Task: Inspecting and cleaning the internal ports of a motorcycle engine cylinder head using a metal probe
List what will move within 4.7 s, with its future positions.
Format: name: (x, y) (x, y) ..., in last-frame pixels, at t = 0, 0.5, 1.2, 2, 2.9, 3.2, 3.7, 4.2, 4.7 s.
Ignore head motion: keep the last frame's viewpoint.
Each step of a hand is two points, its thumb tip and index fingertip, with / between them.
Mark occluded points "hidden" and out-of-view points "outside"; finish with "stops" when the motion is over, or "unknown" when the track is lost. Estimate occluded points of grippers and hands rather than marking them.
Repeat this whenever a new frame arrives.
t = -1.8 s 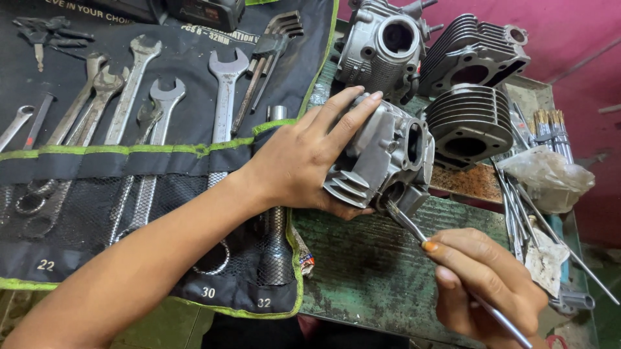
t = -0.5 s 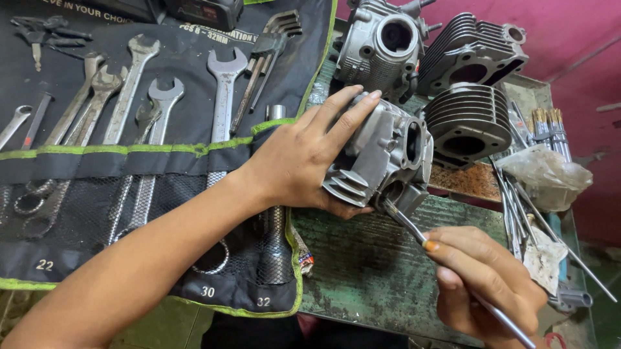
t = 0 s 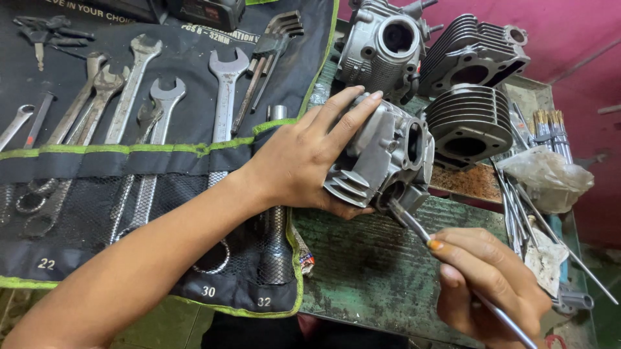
thin metal probe brush: (462, 273) (471, 265) (465, 266) (457, 276) (470, 274) (457, 276) (465, 272) stops
right hand: (448, 272)/(436, 247) (461, 263)/(453, 241) (460, 269)/(451, 244) (454, 277)/(441, 254) (470, 278)/(450, 250) (452, 276)/(435, 253) (461, 274)/(442, 247) (461, 270)/(446, 241) (472, 287)/(460, 249)

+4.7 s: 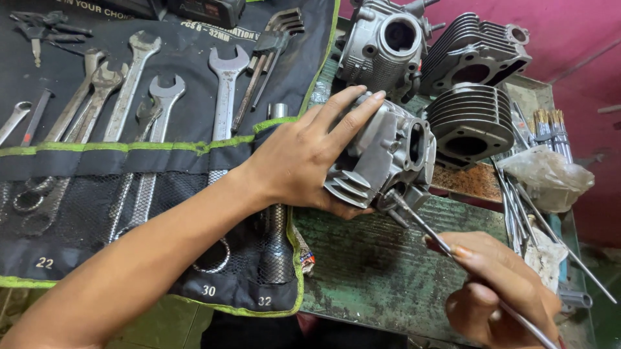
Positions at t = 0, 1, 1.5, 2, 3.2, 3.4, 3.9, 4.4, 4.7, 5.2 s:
silver finned cylinder head: (382, 156) (391, 179) (421, 170) (414, 162) (408, 188) (397, 185) (399, 172) (416, 161) (414, 160) (410, 150)
thin metal probe brush: (470, 269) (467, 249) (483, 218) (478, 193) (494, 218) (474, 213) (476, 144) (492, 111) (495, 110) (487, 196)
left hand: (368, 215)/(377, 97) (398, 251)/(388, 123) (402, 219)/(428, 159) (406, 220)/(440, 152) (399, 230)/(388, 135) (403, 213)/(379, 132) (400, 182)/(395, 72) (366, 242)/(404, 106) (375, 193)/(393, 93) (377, 197)/(386, 91)
right hand: (474, 289)/(462, 250) (433, 298)/(448, 246) (465, 215)/(460, 203) (458, 203)/(457, 190) (472, 229)/(466, 214) (455, 232)/(449, 208) (454, 171)/(450, 145) (471, 128)/(467, 103) (476, 125)/(473, 95) (486, 211)/(483, 177)

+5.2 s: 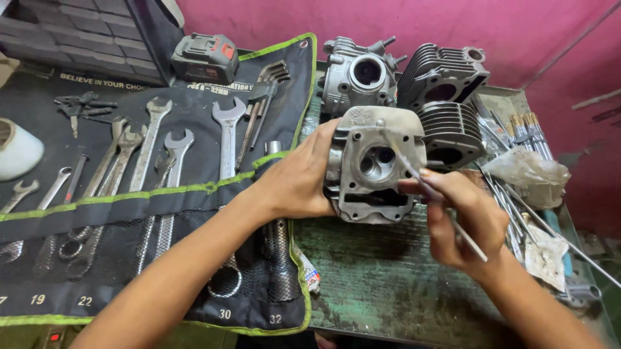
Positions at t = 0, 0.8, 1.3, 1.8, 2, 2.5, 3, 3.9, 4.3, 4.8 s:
thin metal probe brush: (432, 194) (403, 201) (430, 190) (423, 189) (436, 181) (445, 186) (447, 190) (433, 199) (436, 200) (428, 205)
left hand: (357, 209)/(346, 120) (350, 209)/(346, 126) (354, 209)/(346, 127) (354, 209)/(347, 128) (355, 213)/(348, 128) (358, 212)/(352, 132) (356, 213)/(348, 127) stops
right hand: (433, 207)/(427, 179) (403, 211)/(401, 200) (431, 200)/(433, 187) (425, 196)/(428, 182) (436, 192)/(442, 173) (435, 191)/(440, 173) (448, 208)/(455, 186) (429, 207)/(429, 192) (434, 207)/(431, 193) (425, 220)/(424, 198)

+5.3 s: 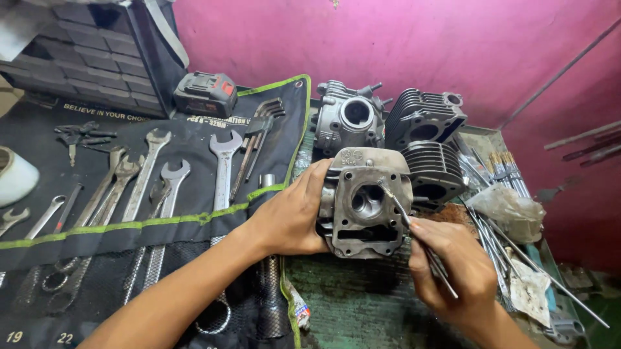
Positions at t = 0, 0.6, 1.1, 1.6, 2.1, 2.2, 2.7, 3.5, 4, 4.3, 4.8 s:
thin metal probe brush: (420, 241) (409, 232) (398, 245) (404, 240) (393, 248) (405, 241) (413, 245) (415, 264) (408, 266) (411, 258) (410, 250)
right hand: (414, 248)/(412, 229) (405, 246)/(405, 224) (396, 257)/(392, 237) (400, 251)/(399, 233) (392, 268)/(384, 239) (401, 252)/(399, 232) (408, 253)/(406, 234) (410, 266)/(404, 251) (405, 273)/(396, 256) (401, 266)/(398, 247) (401, 256)/(396, 237)

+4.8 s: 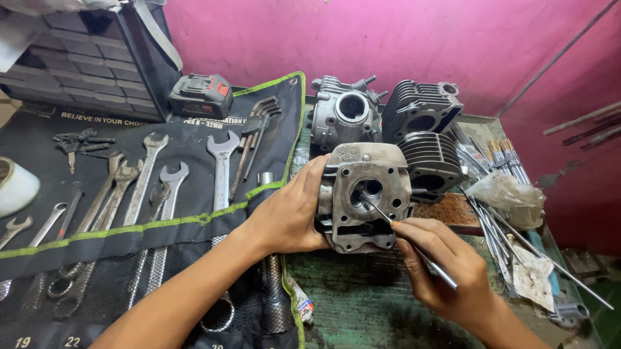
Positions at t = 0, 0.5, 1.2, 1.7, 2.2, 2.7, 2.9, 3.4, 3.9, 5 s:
thin metal probe brush: (408, 239) (411, 250) (419, 241) (408, 239) (415, 234) (416, 250) (410, 239) (411, 241) (413, 235) (424, 232)
right hand: (400, 246)/(394, 228) (405, 255)/(396, 236) (416, 246)/(408, 226) (400, 249)/(396, 226) (406, 242)/(402, 220) (406, 254)/(400, 240) (401, 245)/(396, 224) (402, 248)/(398, 224) (407, 241)/(399, 218) (418, 237)/(411, 225)

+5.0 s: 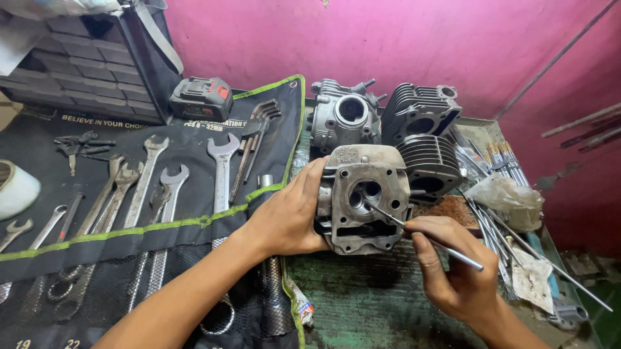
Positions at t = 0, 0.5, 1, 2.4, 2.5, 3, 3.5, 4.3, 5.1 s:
right hand: (418, 240)/(411, 227) (411, 239)/(403, 223) (414, 237)/(409, 221) (414, 244)/(405, 229) (418, 244)/(411, 228) (410, 242)/(404, 227) (411, 242)/(406, 224) (411, 236)/(406, 219) (416, 233)/(413, 213)

